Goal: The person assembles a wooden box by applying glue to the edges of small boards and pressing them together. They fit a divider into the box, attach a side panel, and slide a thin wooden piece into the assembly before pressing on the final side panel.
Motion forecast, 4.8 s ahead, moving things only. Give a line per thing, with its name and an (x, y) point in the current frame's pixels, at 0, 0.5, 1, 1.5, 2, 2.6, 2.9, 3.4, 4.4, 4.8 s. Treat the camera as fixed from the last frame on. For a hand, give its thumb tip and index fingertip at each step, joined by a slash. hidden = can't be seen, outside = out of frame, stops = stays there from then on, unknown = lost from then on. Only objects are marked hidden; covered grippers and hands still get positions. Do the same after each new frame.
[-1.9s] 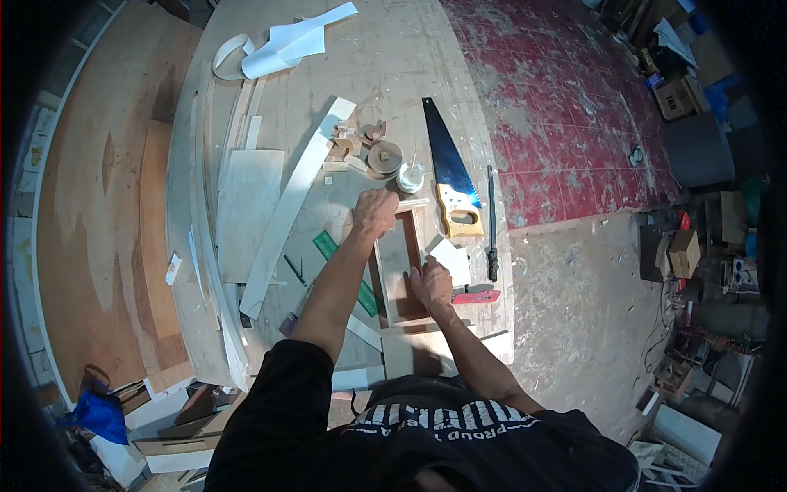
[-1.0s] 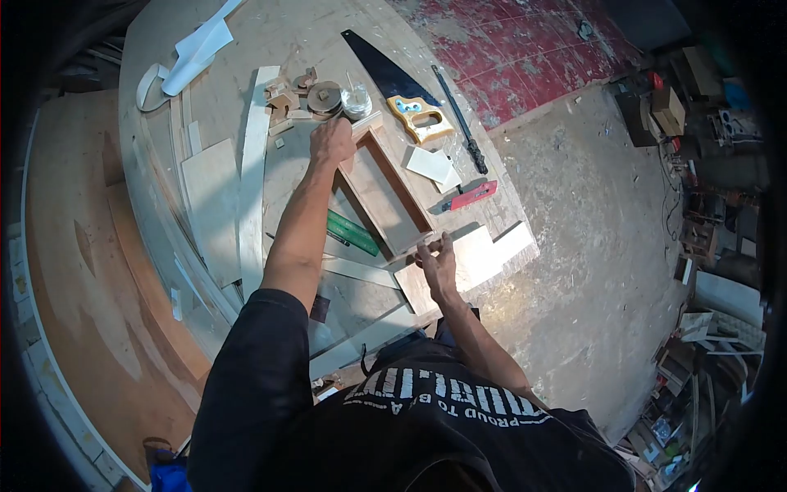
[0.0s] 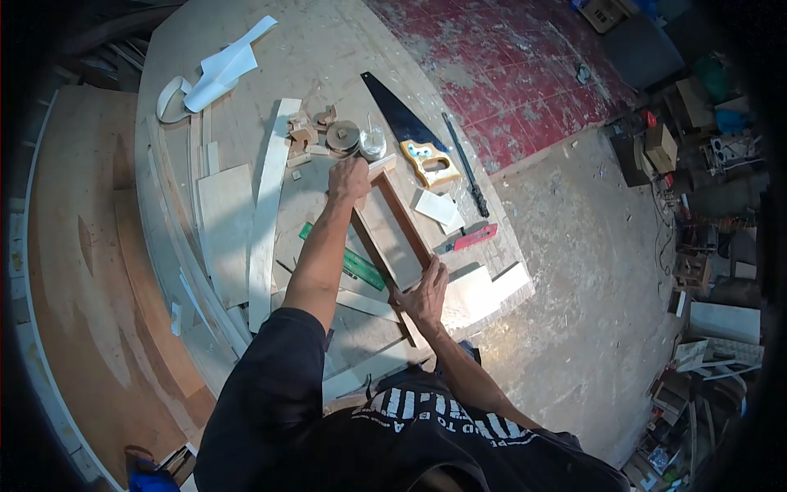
pale rectangular wooden board: (378, 164) (376, 164) (377, 165) (371, 164) (289, 212) (328, 270) (302, 309) (304, 288) (302, 253) (299, 256)
small wooden end panel: (371, 173) (372, 176) (373, 177) (367, 176) (300, 216) (343, 279) (400, 314) (433, 275) (399, 169) (358, 164)
left hand: (359, 179)/(359, 175) (360, 182)/(361, 177) (360, 182)/(360, 175) (374, 176)/(366, 168) (279, 207)/(289, 206) (319, 290)/(332, 286) (278, 333)/(292, 313) (286, 294)/(291, 292) (282, 237)/(280, 242) (346, 206)/(338, 204)
right hand: (397, 287)/(439, 255) (398, 299)/(451, 259) (412, 285)/(452, 244) (414, 230)/(439, 197) (445, 232)/(457, 207) (344, 300)/(359, 256) (424, 310)/(382, 304) (453, 276)/(429, 231) (415, 171)/(412, 158) (372, 158)/(369, 153)

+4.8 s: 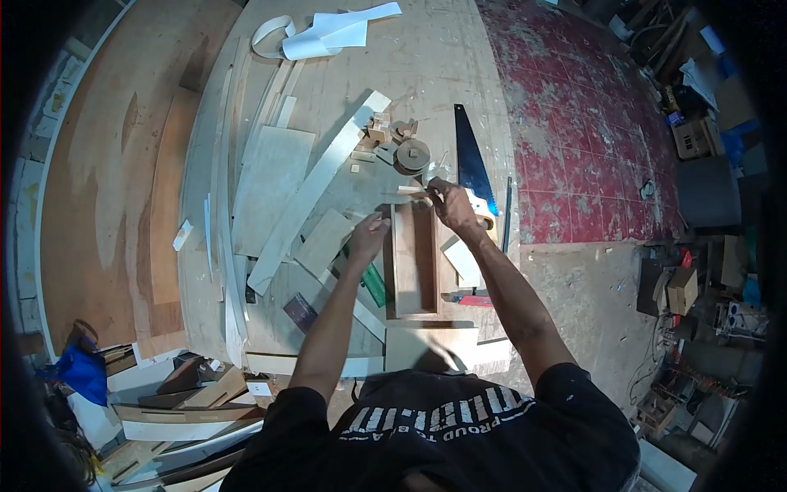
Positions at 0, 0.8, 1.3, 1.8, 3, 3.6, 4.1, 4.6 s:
small wooden end panel: (417, 193) (421, 228) (418, 194) (411, 207) (410, 210) (411, 209) (412, 208) (417, 206)
left hand: (387, 222)/(380, 215) (438, 237)/(407, 211) (380, 267)/(374, 260) (393, 237)/(384, 232) (393, 214)/(395, 202) (395, 213)/(396, 199) (394, 214)/(398, 200) (425, 208)/(428, 197)
right hand: (431, 194)/(431, 188) (439, 236)/(439, 225) (433, 199)/(432, 194) (425, 205)/(423, 198) (420, 208)/(419, 203) (433, 219)/(443, 209) (429, 221)/(432, 207) (431, 227)/(437, 220)

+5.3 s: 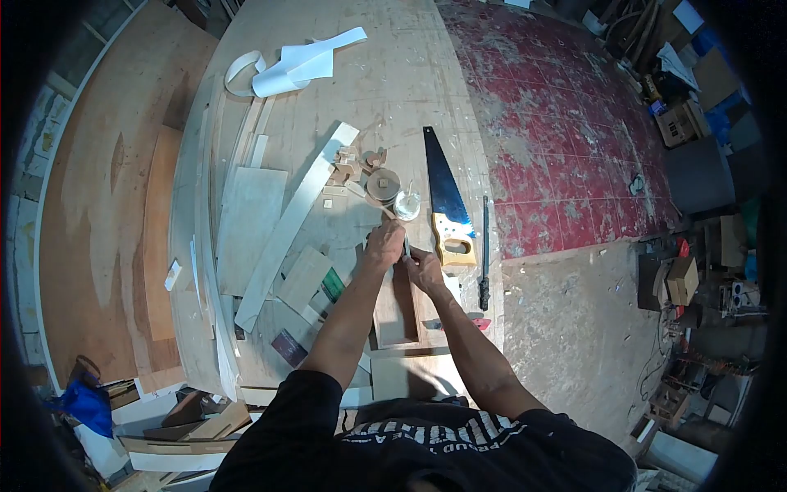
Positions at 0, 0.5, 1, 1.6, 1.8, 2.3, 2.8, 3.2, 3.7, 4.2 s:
left hand: (395, 237)/(395, 235) (397, 238)/(398, 235) (395, 237)/(395, 235) (396, 234)/(396, 234) (397, 233)/(397, 232) (395, 237)/(399, 233) (371, 246)/(369, 226) (367, 249)/(365, 236) stops
right hand: (406, 257)/(404, 248) (404, 258)/(402, 248) (404, 258)/(403, 248) (404, 258)/(403, 249) (405, 259)/(403, 250) (404, 259)/(404, 250) (404, 258)/(405, 248) (407, 250)/(413, 234) (385, 240)/(381, 239) (386, 241)/(382, 241)

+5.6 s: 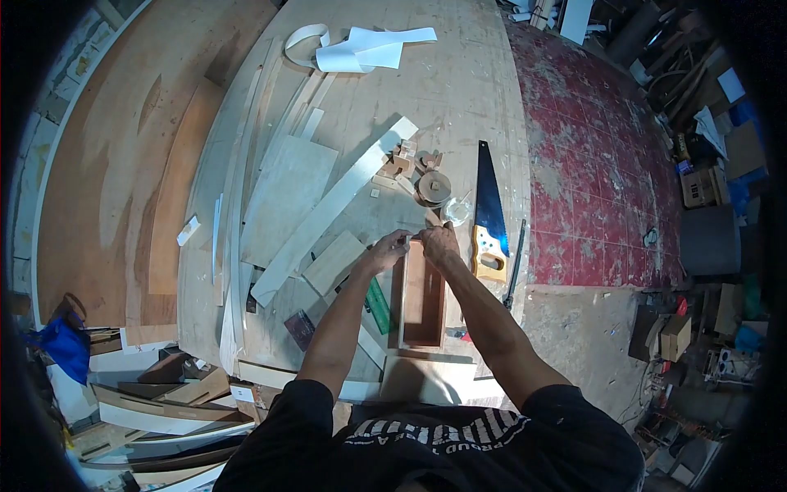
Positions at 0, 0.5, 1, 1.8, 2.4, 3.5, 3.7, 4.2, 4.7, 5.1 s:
left hand: (408, 245)/(411, 233) (410, 246)/(410, 235) (410, 244)/(405, 224) (411, 235)/(405, 241) (406, 233)/(401, 227) (411, 238)/(409, 226) (402, 237)/(397, 223) (391, 354)/(387, 338) (401, 353)/(393, 343) (401, 352)/(394, 344)
right hand: (427, 239)/(424, 239) (431, 243)/(424, 239) (426, 244)/(425, 226) (445, 238)/(450, 250) (450, 241)/(450, 232) (450, 240)/(445, 228) (456, 246)/(454, 232) (449, 355)/(454, 336) (455, 377)/(461, 364) (449, 368)/(453, 355)

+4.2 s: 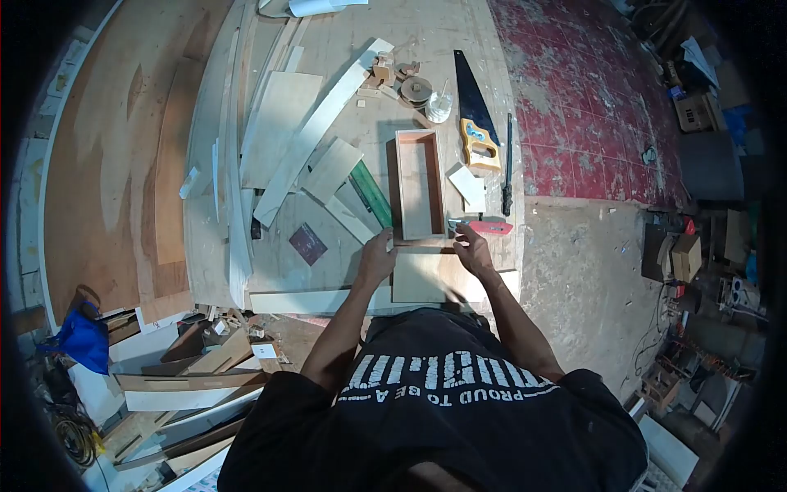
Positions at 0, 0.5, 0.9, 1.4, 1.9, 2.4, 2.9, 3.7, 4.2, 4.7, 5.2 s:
left hand: (396, 247)/(390, 231) (406, 247)/(397, 237) (406, 245)/(399, 238) (415, 247)/(405, 242) (413, 246)/(402, 242) (381, 172)/(382, 176) (397, 142)/(393, 130) (396, 143)/(393, 129) (391, 142)/(386, 129) (323, 267)/(324, 268) (367, 339)/(365, 336)
right hand: (455, 243)/(458, 223) (465, 267)/(469, 252) (458, 258)/(459, 243) (444, 248)/(446, 236) (443, 247)/(442, 239) (461, 167)/(460, 162) (439, 136)/(438, 133) (437, 137)/(437, 132) (438, 139)/(438, 136) (523, 235)/(523, 227) (528, 332)/(527, 334)

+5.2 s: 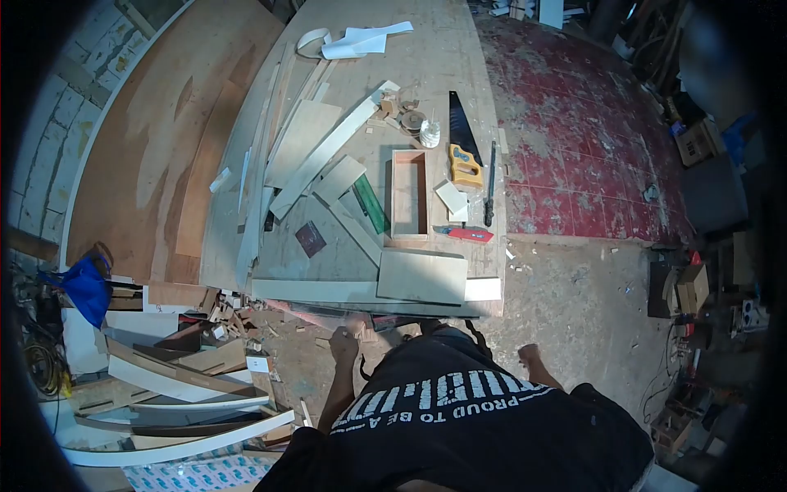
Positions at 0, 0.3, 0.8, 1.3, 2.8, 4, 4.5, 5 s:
left hand: (349, 331)/(348, 329) (359, 364)/(354, 362) (393, 317)/(354, 309) (436, 241)/(388, 232) (431, 235)/(388, 230) (431, 155)/(396, 132) (430, 155)/(395, 135) (390, 232)/(361, 236)
right hand: (518, 354)/(517, 358) (502, 363)/(509, 367) (515, 361)/(529, 349) (571, 278)/(579, 256) (570, 291)/(578, 269) (577, 302)/(587, 288) (577, 307)/(587, 293) (520, 223)/(527, 229)

